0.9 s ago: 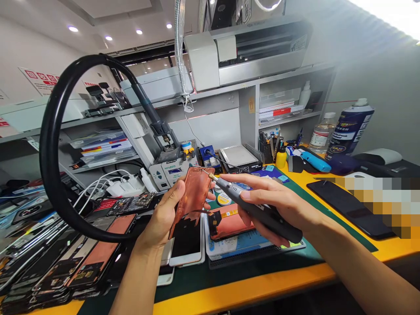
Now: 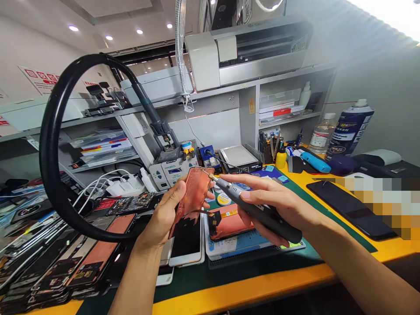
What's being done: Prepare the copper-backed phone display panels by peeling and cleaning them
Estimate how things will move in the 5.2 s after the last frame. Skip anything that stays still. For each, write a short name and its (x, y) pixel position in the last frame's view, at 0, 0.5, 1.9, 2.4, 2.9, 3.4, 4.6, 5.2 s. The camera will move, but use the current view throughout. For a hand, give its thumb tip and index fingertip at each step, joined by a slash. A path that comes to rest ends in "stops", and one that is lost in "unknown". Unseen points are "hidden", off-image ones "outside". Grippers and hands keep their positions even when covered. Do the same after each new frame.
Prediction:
copper-backed phone display panel: (192, 199) (192, 194) (195, 194) (194, 193) (194, 192) (197, 190) (194, 190) (190, 201)

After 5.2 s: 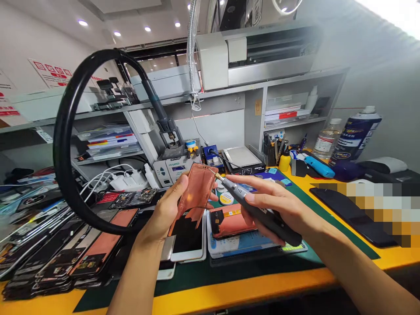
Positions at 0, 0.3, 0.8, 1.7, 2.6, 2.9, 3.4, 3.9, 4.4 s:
copper-backed phone display panel: (195, 198) (195, 200) (195, 201) (195, 201) (198, 197) (209, 200) (216, 192) (218, 189) (220, 190)
gray rotary pen tool: (259, 210) (258, 211) (257, 210) (255, 211) (259, 197) (245, 206) (252, 199) (254, 194) (254, 194)
left hand: (187, 174)/(206, 172) (192, 174)/(210, 172) (192, 174)/(210, 170) (192, 176)/(209, 173) (183, 170)/(210, 169) (192, 172)/(222, 172) (222, 195)/(219, 183) (223, 190)/(214, 207) (219, 192)/(216, 181)
right hand: (245, 195)/(227, 179) (243, 196)/(225, 179) (242, 198)/(224, 181) (241, 199)/(225, 180) (234, 193)/(246, 195) (221, 212)/(231, 203) (226, 204)/(240, 199) (229, 200)/(236, 199) (229, 201)/(239, 200)

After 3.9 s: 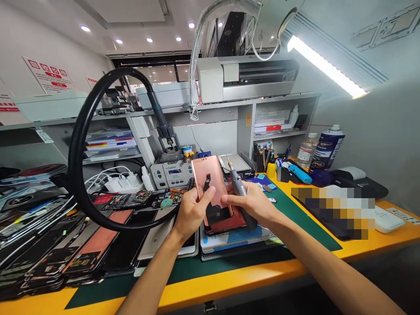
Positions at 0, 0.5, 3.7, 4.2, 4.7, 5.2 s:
copper-backed phone display panel: (211, 189) (213, 190) (218, 185) (217, 188) (221, 199) (220, 209)
gray rotary pen tool: (241, 193) (241, 194) (244, 191) (245, 192) (245, 179) (247, 190)
left hand: (215, 190)/(207, 205) (212, 192)/(210, 182) unknown
right hand: (220, 197)/(226, 198) (220, 199)/(229, 198) (229, 197)/(233, 190) (227, 198)/(231, 194) (228, 183)/(233, 185) (230, 188)/(234, 193)

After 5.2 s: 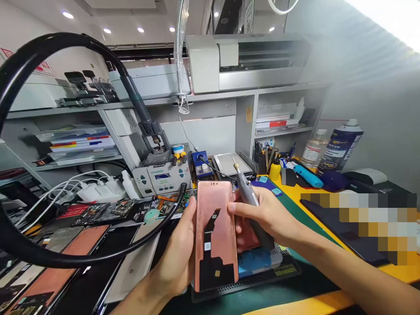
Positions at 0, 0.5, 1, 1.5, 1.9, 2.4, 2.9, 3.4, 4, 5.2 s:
copper-backed phone display panel: (215, 234) (194, 227) (191, 227) (192, 231) (195, 236) (199, 246) (205, 249) (207, 245) (209, 252) (210, 256)
gray rotary pen tool: (253, 207) (260, 203) (283, 203) (285, 166) (283, 184) (282, 190) (280, 192) (282, 186) (271, 205) (271, 207)
left hand: (200, 201)/(230, 205) (182, 194)/(219, 219) (181, 193)/(215, 219) (185, 195)/(217, 218) (187, 198)/(222, 225) (197, 217)/(226, 240) (213, 230)/(230, 244) (214, 227)/(231, 231) (223, 232)/(234, 246) (217, 225)/(232, 233)
right hand: (228, 207)/(235, 210) (247, 182)/(237, 187) (259, 180)/(244, 176) (274, 180)/(244, 169) (266, 167)/(248, 173) (257, 187)/(244, 177) (257, 190)/(243, 185) (255, 176)/(245, 171) (232, 206)/(230, 185) (232, 204)/(228, 186)

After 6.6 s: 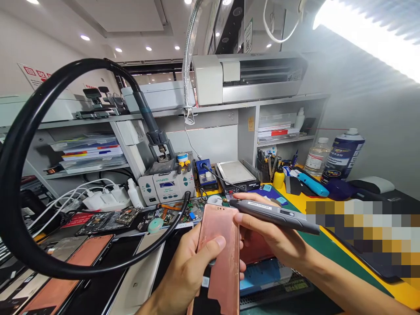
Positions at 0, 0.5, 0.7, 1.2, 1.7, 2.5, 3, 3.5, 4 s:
gray rotary pen tool: (274, 215) (275, 216) (278, 216) (314, 251) (292, 269) (290, 270) (291, 270) (283, 270) (266, 270)
left hand: (228, 233)/(234, 231) (227, 231)/(237, 236) (228, 235)/(238, 238) (224, 230)/(233, 229) (222, 230)/(236, 224) (219, 227)/(230, 223) (214, 224)/(230, 226) (214, 225)/(229, 227) (217, 230)/(222, 215)
right hand: (238, 213)/(233, 195) (237, 213)/(234, 197) (243, 207)/(237, 194) (261, 224)/(257, 209) (252, 253)/(248, 224) (254, 252)/(249, 225) (255, 251)/(250, 222) (253, 253)/(252, 225) (245, 257)/(238, 236)

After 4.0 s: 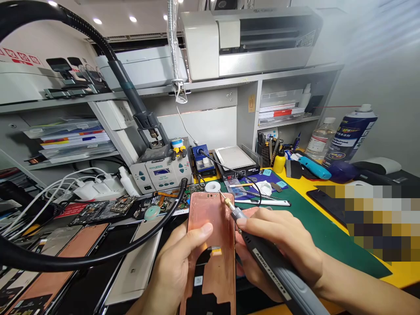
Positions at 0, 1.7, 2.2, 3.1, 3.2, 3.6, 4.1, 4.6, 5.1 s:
copper-backed phone display panel: (211, 252) (212, 256) (225, 268) (227, 269) stops
gray rotary pen tool: (269, 261) (291, 246) (298, 218) (295, 216) (295, 216) (294, 217) (295, 217) (298, 215) (296, 217)
left hand: (214, 219)/(220, 202) (217, 221)/(233, 225) (233, 234)/(248, 245) (242, 239)/(249, 253) (243, 239)/(250, 257) (243, 240)/(253, 254) (242, 241)/(249, 258) (242, 238)/(251, 255) (242, 240)/(250, 259)
right hand: (245, 245)/(238, 226) (251, 217)/(253, 192) (243, 206)/(239, 186) (242, 208)/(236, 189) stops

